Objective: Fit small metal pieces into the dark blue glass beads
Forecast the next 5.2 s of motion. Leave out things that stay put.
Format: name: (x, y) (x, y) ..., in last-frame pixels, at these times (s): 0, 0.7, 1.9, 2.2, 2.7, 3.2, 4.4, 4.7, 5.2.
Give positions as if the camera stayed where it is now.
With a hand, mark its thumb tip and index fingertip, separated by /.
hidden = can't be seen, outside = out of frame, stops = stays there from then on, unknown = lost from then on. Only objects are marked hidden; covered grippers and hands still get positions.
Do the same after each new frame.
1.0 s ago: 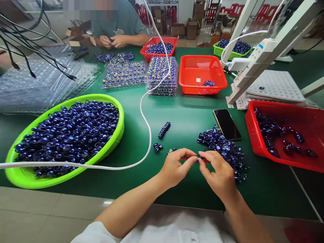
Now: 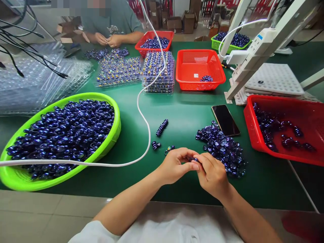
small metal piece with blue cap: hidden (175, 154) (198, 157) (200, 158) (196, 159) (191, 161) (201, 162) (199, 162) (198, 159)
dark blue bead: hidden hidden hidden hidden hidden hidden (194, 151) (192, 153) (196, 158)
left hand: (201, 168)/(201, 159) (99, 137)/(89, 130) (199, 164)/(199, 150) (200, 162)/(198, 157) (197, 160)/(195, 159) (195, 166)/(193, 162) (197, 154)/(198, 145) (198, 155)/(200, 148) (198, 162)/(202, 155)
right hand: (197, 162)/(192, 157) (196, 159)/(189, 150) (204, 154)/(204, 150) (204, 155)/(203, 151) (200, 162)/(199, 161) (198, 166)/(193, 163) (204, 164)/(202, 162) (203, 164)/(201, 163) (202, 158)/(201, 161)

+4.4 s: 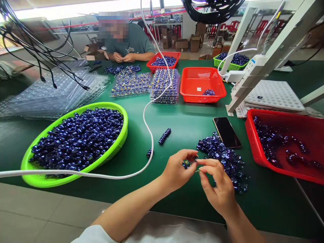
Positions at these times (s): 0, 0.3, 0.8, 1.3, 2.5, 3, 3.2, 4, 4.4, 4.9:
small metal piece with blue cap: (198, 171) (197, 171) (197, 168) hidden (190, 169) (193, 168) (194, 168) (194, 173) (192, 168) (195, 169)
dark blue bead: (193, 160) (192, 162) (195, 167) hidden (191, 165) (194, 164) stops
left hand: (196, 163)/(198, 154) (197, 165)/(199, 158) (197, 171)/(201, 165) (196, 171)/(201, 166) (192, 166)/(193, 163) (196, 165)/(195, 162) (196, 164)/(195, 160) (198, 169)/(199, 167) (194, 165)/(196, 165) (197, 166)/(198, 163)
right hand: (203, 174)/(200, 172) (202, 174)/(199, 173) (201, 168)/(200, 171) (199, 167)/(199, 169) (196, 173)/(192, 168) (197, 171)/(195, 169) (200, 168)/(197, 167) (200, 168)/(199, 168) (198, 176)/(189, 175) (203, 171)/(198, 166)

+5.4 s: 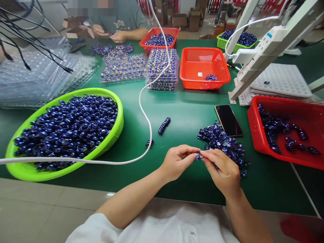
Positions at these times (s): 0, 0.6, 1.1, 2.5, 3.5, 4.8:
dark blue bead: (199, 154) (201, 156) (202, 159) (193, 152) (198, 153) (199, 154)
left hand: (200, 156)/(201, 152) (198, 157)/(202, 155) (199, 158)/(203, 158) (196, 152)/(195, 149) (198, 155)/(197, 149) (198, 155)/(198, 153)

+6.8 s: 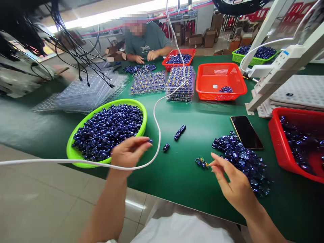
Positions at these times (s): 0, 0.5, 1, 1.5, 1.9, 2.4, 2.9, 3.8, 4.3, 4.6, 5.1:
small metal piece with blue cap: (205, 165) (203, 164) (212, 170) (216, 170) (216, 168) (214, 165) (211, 167) (212, 171) (210, 169) (213, 166) (217, 164)
dark blue bead: hidden hidden hidden hidden hidden hidden hidden (177, 150) (210, 153) (213, 155) (214, 162)
left hand: (150, 144)/(148, 139) (181, 156)/(185, 151) (206, 165)/(210, 160) (215, 168)/(216, 165) (214, 166)/(216, 166) (213, 164)/(213, 166) (212, 168)/(213, 169) (179, 151)/(181, 148) (210, 151)/(207, 149) (215, 157)/(210, 150) (216, 167)/(218, 160)
right hand: (214, 170)/(210, 156) (208, 166)/(207, 166) (216, 169)/(213, 167) (221, 171)/(217, 162) (213, 171)/(211, 161) (216, 169)/(213, 160) (215, 170)/(211, 166) (217, 170)/(216, 173) (214, 171)/(211, 168) (218, 168)/(215, 166) (221, 165)/(219, 166)

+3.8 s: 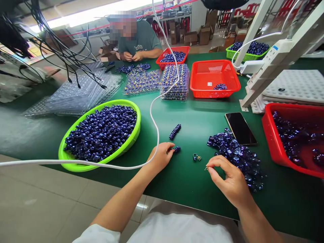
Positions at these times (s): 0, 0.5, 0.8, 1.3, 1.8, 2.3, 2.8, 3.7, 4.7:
small metal piece with blue cap: (206, 169) (203, 167) (207, 164) (211, 162) (211, 161) (211, 163) (208, 163) (204, 164) (203, 168)
dark blue bead: (173, 149) (204, 151) (207, 153) (208, 160) (209, 160) (209, 162) (207, 161) stops
left hand: (174, 150)/(176, 147) (203, 149)/(201, 147) (208, 155)/(204, 148) (210, 164)/(212, 158) (211, 165)/(213, 158) (212, 166)/(214, 160) (211, 164)/(213, 158) (206, 161)/(208, 158) (207, 161)/(209, 160)
right hand: (210, 168)/(209, 170) (208, 169)/(204, 166) (212, 165)/(208, 163) (214, 162)/(213, 163) (213, 161)/(213, 163) (212, 162)/(214, 166) (211, 161)/(213, 164) (209, 165)/(205, 163) (214, 166)/(207, 161)

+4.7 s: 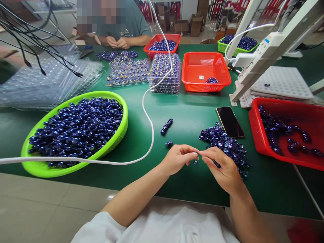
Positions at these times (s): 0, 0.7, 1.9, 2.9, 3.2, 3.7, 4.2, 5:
small metal piece with blue cap: (195, 162) (200, 161) (200, 159) (204, 161) (200, 155) (196, 152) (196, 151) (191, 148)
dark blue bead: (197, 156) (199, 154) (202, 155) (205, 157) (201, 152) (198, 148) (198, 148) (194, 147)
left hand: (200, 155)/(201, 154) (200, 154)/(201, 150) (203, 157)/(202, 152) (204, 159)/(204, 157) (201, 155)/(200, 152) (198, 150)/(197, 148) (197, 150)/(197, 148) (196, 148)/(195, 146)
right hand: (206, 160)/(199, 156) (206, 161)/(203, 159) (207, 158)/(203, 155) (206, 157)/(203, 157) (220, 154)/(216, 152) (209, 148)/(209, 151) (210, 148)/(209, 149) (203, 157)/(201, 153)

